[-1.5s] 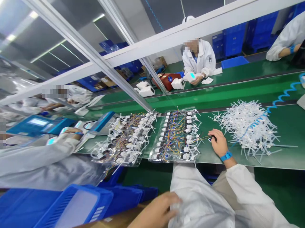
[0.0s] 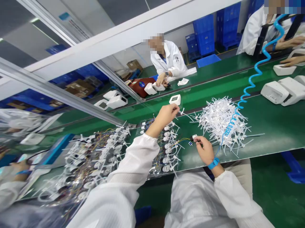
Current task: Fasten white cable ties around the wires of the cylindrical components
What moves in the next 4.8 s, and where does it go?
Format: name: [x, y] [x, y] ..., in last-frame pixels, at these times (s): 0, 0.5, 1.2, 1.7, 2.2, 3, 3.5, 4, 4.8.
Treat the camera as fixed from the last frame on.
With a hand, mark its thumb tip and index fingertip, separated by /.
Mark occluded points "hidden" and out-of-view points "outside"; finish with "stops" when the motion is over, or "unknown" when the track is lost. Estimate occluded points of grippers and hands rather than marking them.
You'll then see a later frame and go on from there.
black and white cylindrical component: [194, 137] [192, 139] [192, 139] [194, 139] [192, 143] [192, 144] [191, 148] stops
white cross-shaped cable tie: [184, 114] [199, 147] [202, 147] [206, 142] [204, 143] stops
small blue component with wires: [190, 143] [190, 147] [190, 151] hidden hidden hidden hidden hidden hidden
left hand: [178, 111]/[180, 112] [190, 150]/[190, 151] [194, 148]/[195, 149] [194, 143]/[194, 134] [192, 146]/[194, 141] [194, 146]/[195, 142] [192, 149]/[195, 146] stops
right hand: [197, 143]/[193, 140] [190, 151]/[190, 138] [196, 148]/[197, 142] [200, 140]/[201, 138] [197, 143]/[201, 141] [196, 143]/[202, 143] [196, 146]/[201, 147] [196, 146]/[198, 144] [197, 147]/[199, 147]

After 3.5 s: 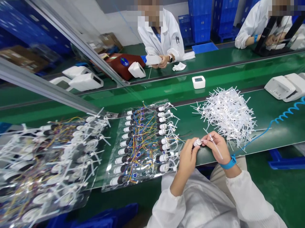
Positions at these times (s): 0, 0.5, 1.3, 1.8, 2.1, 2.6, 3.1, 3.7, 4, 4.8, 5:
white cross-shaped cable tie: [212, 140] [209, 136] [210, 139] [210, 142] [210, 143] [207, 142] [204, 140] [205, 144] [203, 143] [206, 140] [207, 140]
right hand: [203, 141]/[208, 141] [201, 140]/[203, 138] [203, 141]/[205, 141] [203, 142]/[204, 143] [203, 142]/[203, 141] [203, 142]/[202, 143] [201, 142]/[201, 144] [204, 143]/[203, 143] [203, 144]/[202, 145] [206, 139]/[205, 128] [211, 141]/[211, 127]

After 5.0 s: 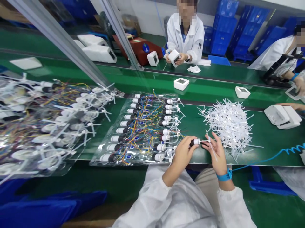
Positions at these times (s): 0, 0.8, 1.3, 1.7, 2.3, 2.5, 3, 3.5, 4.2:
small blue component with wires: hidden hidden [194, 154] [190, 156] [192, 152] [195, 144] [192, 159] [190, 159] [190, 156]
left hand: [197, 144]/[198, 140] [194, 155]/[195, 147] [193, 158]/[197, 152] [192, 157]/[194, 157] [193, 153]/[194, 150] [196, 146]/[198, 142] [192, 164]/[196, 156] [192, 162]/[195, 153] [192, 159]/[194, 149]
right hand: [210, 144]/[212, 133] [208, 149]/[205, 146] [204, 147]/[205, 144] [204, 148]/[203, 144] [201, 151]/[198, 148] [201, 150]/[198, 148] [203, 148]/[202, 142] [205, 147]/[204, 140] [199, 144]/[194, 140]

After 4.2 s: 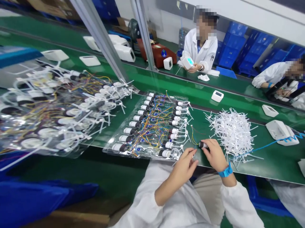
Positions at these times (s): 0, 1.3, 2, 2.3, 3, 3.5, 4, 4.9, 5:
black and white cylindrical component: [203, 145] [202, 153] [203, 153] [203, 155] [208, 156] [207, 156] [208, 154] stops
white cross-shaped cable tie: hidden [215, 151] [215, 153] [216, 153] [221, 153] [220, 157] [220, 153] [222, 153] [222, 153]
small blue component with wires: [194, 157] [197, 143] [198, 153] [199, 156] hidden hidden hidden hidden hidden
left hand: [196, 160]/[199, 151] [199, 148]/[198, 138] [203, 153]/[205, 144] [201, 157]/[207, 151] [207, 158]/[211, 154] [207, 160]/[210, 155] [207, 158]/[212, 150] [209, 155]/[212, 149] [209, 154]/[212, 150]
right hand: [204, 147]/[199, 142] [217, 154]/[213, 154] [215, 158]/[217, 154] [216, 157]/[213, 159] [210, 157]/[210, 153] [209, 157]/[209, 156] [210, 154]/[211, 153] unknown

